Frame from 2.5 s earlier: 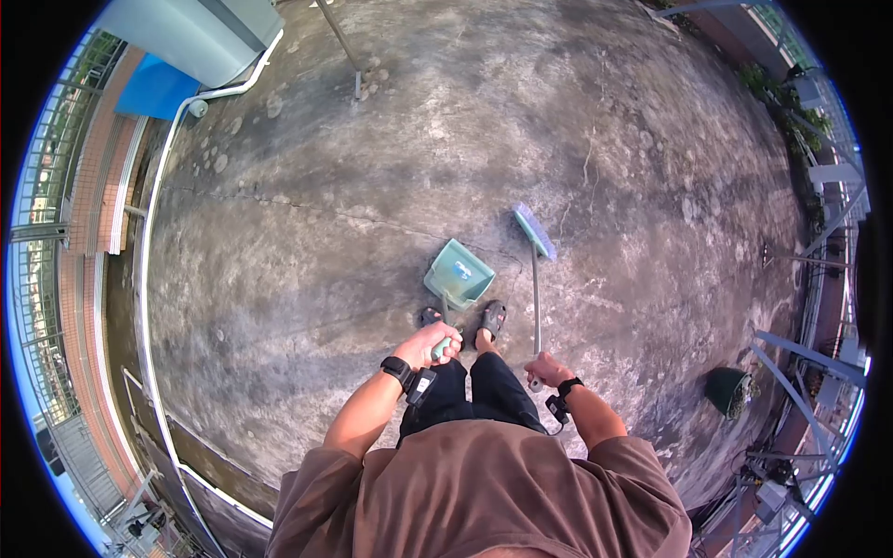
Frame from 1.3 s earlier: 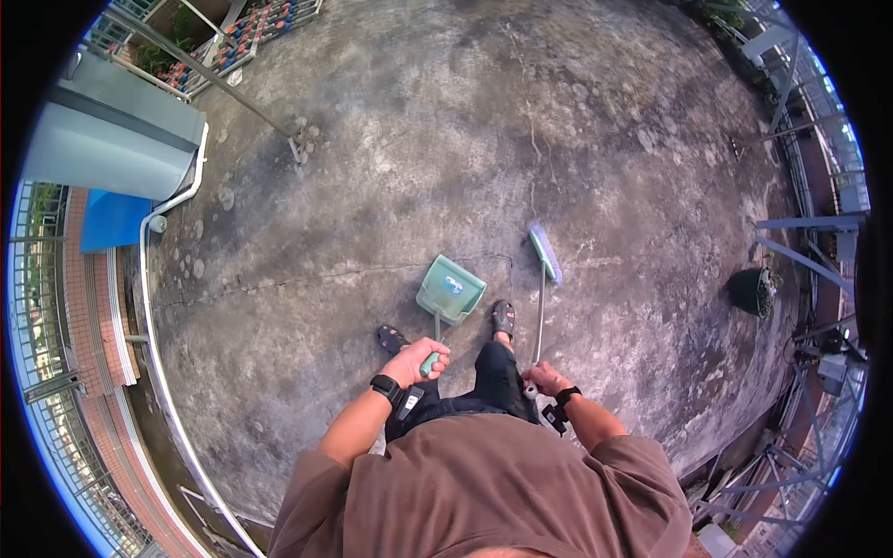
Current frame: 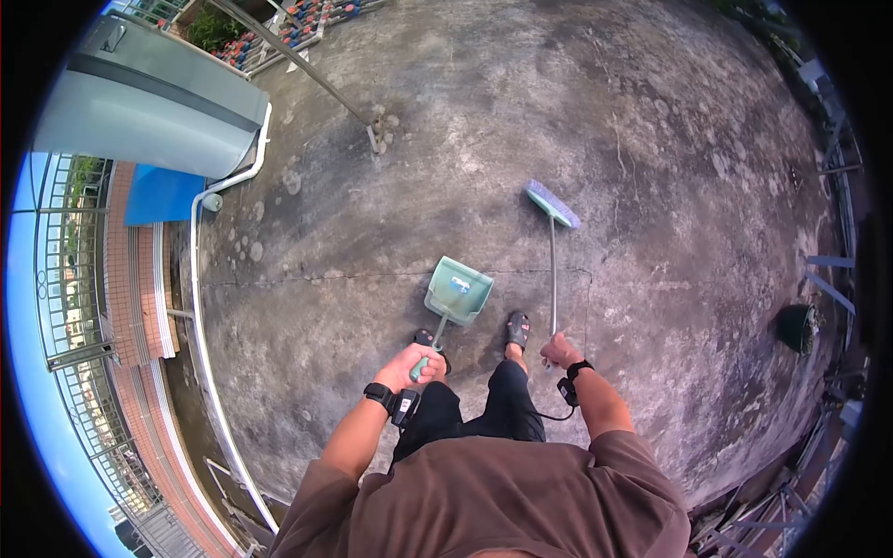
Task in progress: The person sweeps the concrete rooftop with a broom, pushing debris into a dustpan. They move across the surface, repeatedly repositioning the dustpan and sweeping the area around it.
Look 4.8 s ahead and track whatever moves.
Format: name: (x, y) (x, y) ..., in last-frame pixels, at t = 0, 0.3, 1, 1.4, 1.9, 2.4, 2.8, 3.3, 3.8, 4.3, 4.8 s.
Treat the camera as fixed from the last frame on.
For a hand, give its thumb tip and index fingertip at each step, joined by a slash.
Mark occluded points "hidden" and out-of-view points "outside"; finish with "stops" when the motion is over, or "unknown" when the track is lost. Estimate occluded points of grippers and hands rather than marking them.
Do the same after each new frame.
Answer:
green long-handled dustpan: (458, 293) (421, 300) (367, 286) (350, 293) (328, 261) (325, 199) (299, 205) (286, 208) (295, 207) (345, 161) (432, 117)
broom with purple bristles: (553, 223) (462, 296) (493, 224) (405, 294) (392, 196) (415, 116) (372, 224) (383, 158) (346, 218) (461, 133) (570, 135)
left hand: (438, 354)/(428, 358) (418, 348)/(412, 350) (373, 343)/(368, 344) (369, 335)/(361, 337) (327, 311)/(321, 313) (314, 248)/(303, 250) (286, 250)/(280, 250) (273, 252)/(268, 250) (274, 252)/(268, 250) (301, 211)/(295, 210) (378, 152)/(371, 149)
right hand: (542, 353)/(548, 354) (509, 428)/(516, 423) (479, 338)/(492, 329) (449, 426)/(460, 420) (434, 303)/(443, 301) (430, 194)/(434, 194) (397, 357)/(408, 355) (392, 271)/(403, 274) (346, 344)/(356, 342) (442, 255)/(451, 259) (511, 197)/(518, 202)

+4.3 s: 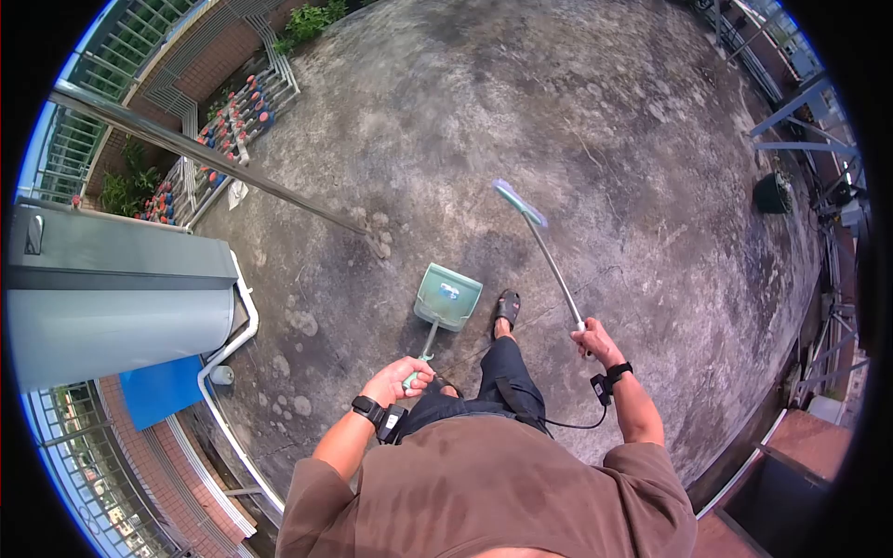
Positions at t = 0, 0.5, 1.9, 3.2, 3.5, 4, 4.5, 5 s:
green long-handled dustpan: (446, 299) (499, 215) (480, 207) (477, 202) (453, 202) (440, 192) (506, 143) (481, 125)
broom with purple bristles: (529, 220) (588, 173) (565, 189) (562, 188) (543, 192) (469, 196) (571, 112) (498, 148)
left hand: (430, 370)/(422, 372) (477, 275)/(469, 275) (455, 271)/(450, 271) (458, 260)/(450, 263) (457, 266)/(451, 265) (453, 231)/(445, 232) (490, 192)/(482, 191) (486, 158)/(478, 159)
right hand: (575, 335)/(581, 333) (575, 252)/(579, 253) (566, 304)/(572, 302) (549, 301)/(554, 299) (526, 299)/(531, 301) (545, 289)/(551, 289) (577, 187)/(581, 186) (573, 231)/(576, 231)

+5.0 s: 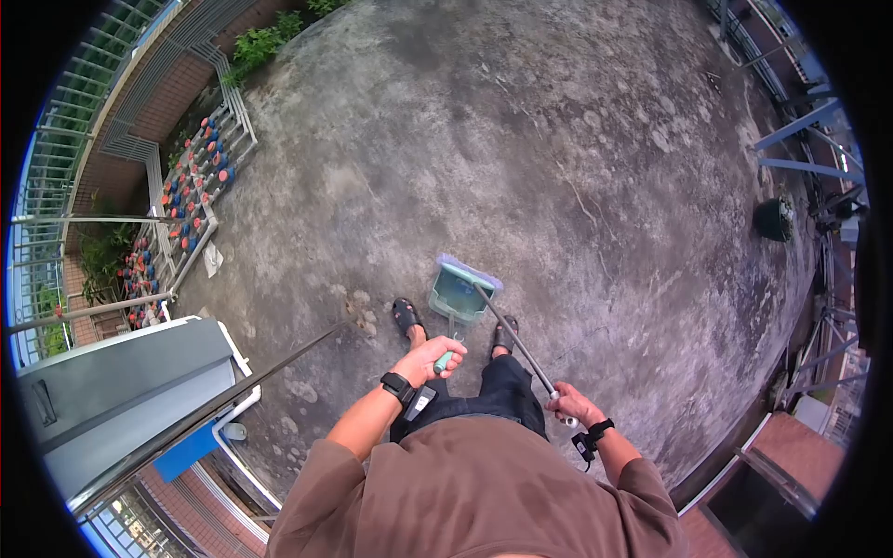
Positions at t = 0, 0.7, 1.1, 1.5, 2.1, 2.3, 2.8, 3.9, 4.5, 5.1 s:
green long-handled dustpan: (459, 296) (369, 240) (365, 241) (408, 175) (412, 140) (393, 132) (325, 95) (462, 40) (479, 27) (541, 58)
broom with purple bristles: (480, 290) (475, 191) (405, 251) (465, 87) (433, 170) (421, 148) (415, 61) (589, 75) (492, 59) (614, 179)
left hand: (464, 349)/(456, 351) (392, 305)/(384, 304) (399, 280)/(391, 284) (390, 244)/(384, 247) (392, 183)/(383, 186) (376, 175)/(367, 177) (331, 138)/(324, 139) (406, 58)/(402, 55) (450, 38)/(446, 33) (480, 47)/(480, 47)
right hand: (549, 406)/(552, 399) (482, 306)/(483, 308) (482, 376)/(489, 371) (500, 176)/(509, 175) (521, 285)/(524, 278) (502, 257)/(505, 252) (410, 135)/(415, 138) (544, 117)/(551, 122) (428, 121)/(435, 125) (536, 192)/(537, 198)

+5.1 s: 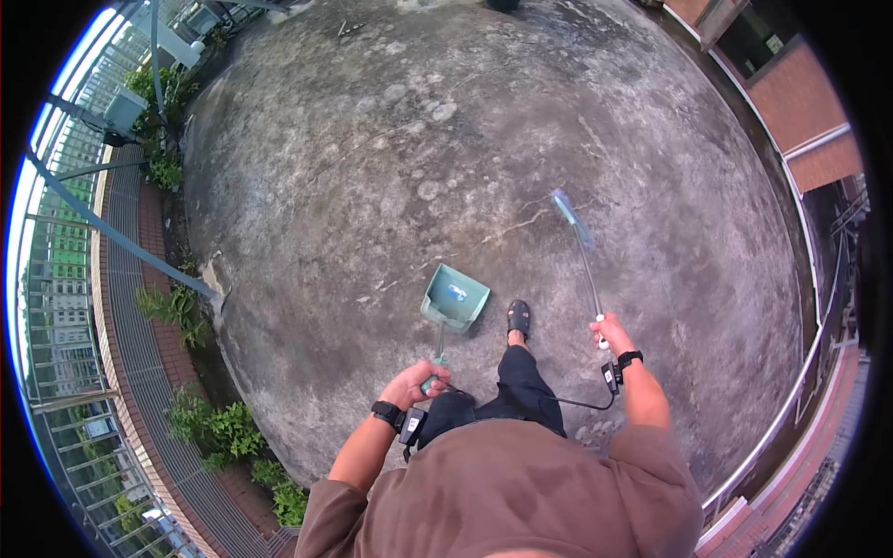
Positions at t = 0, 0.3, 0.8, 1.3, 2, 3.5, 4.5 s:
green long-handled dustpan: (453, 300) (520, 244) (514, 235) (535, 204) (640, 161) (538, 121) (533, 127)
broom with purple bristles: (576, 234) (614, 212) (523, 249) (560, 210) (663, 183) (561, 129) (551, 148)
left hand: (448, 373)/(445, 372) (503, 311)/(498, 311) (514, 273)/(511, 277) (520, 249)/(512, 248) (627, 191)/(623, 188) (574, 147)/(572, 146) (574, 157)/(572, 158)
right hand: (592, 325)/(597, 324) (599, 292)/(604, 288) (572, 369)/(574, 368) (600, 337)/(603, 339) (651, 268)/(653, 261) (651, 203)/(655, 198) (669, 183)/(667, 179)

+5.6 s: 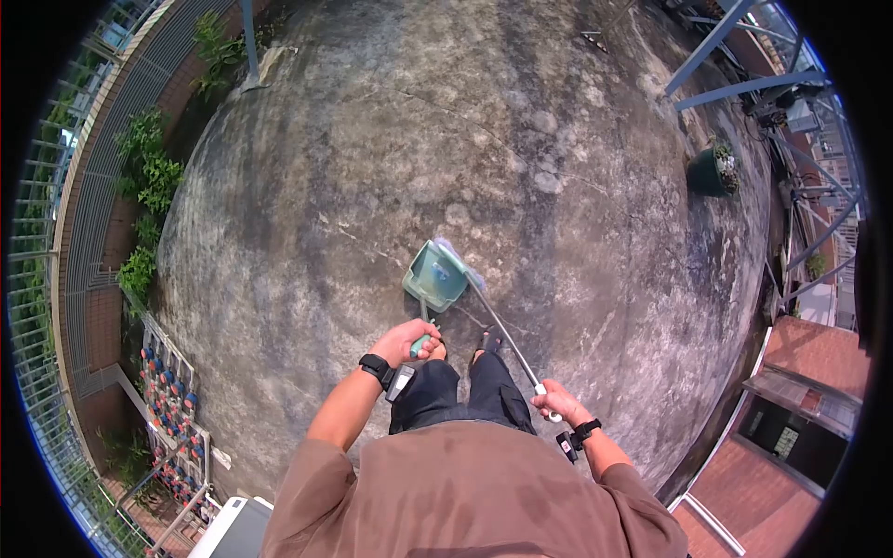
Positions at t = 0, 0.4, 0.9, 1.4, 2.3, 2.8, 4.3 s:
green long-handled dustpan: (435, 279) (449, 251) (426, 233) (382, 232) (388, 235) (397, 232) (309, 208)
broom with purple bristles: (469, 278) (539, 167) (448, 242) (488, 179) (466, 203) (535, 250) (381, 170)
left hand: (438, 334)/(434, 335) (429, 324)/(422, 327) (415, 298)/(408, 298) (382, 294)/(377, 296) (393, 279)/(386, 278) (391, 279)/(389, 282) (323, 244)/(316, 246)
right hand: (535, 401)/(540, 396) (556, 262)/(560, 259) (516, 363)/(518, 356) (523, 278)/(529, 280) (521, 349)/(529, 349) (504, 322)/(505, 325) (442, 288)/(453, 274)

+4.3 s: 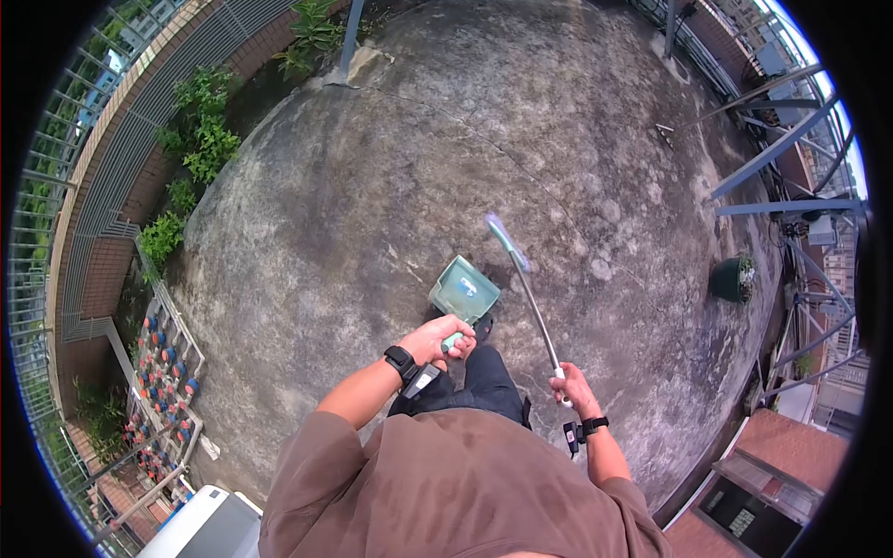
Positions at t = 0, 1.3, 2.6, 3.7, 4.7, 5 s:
green long-handled dustpan: (463, 292) (419, 143) (438, 144) (393, 39) (396, 23) (375, 2)
broom with purple bristles: (515, 259) (438, 171) (504, 166) (491, 57) (431, 54) (471, 22)
left hand: (473, 333)/(466, 333) (396, 176)/(392, 173) (388, 166)/(383, 160) (353, 62)/(350, 60) (363, 33)/(359, 32) (342, 12)/(341, 12)
right hand: (552, 383)/(557, 369) (427, 293)/(435, 295) (458, 264)/(464, 269) (465, 112)/(472, 115) (382, 102)/(390, 106) (435, 53)/(439, 55)

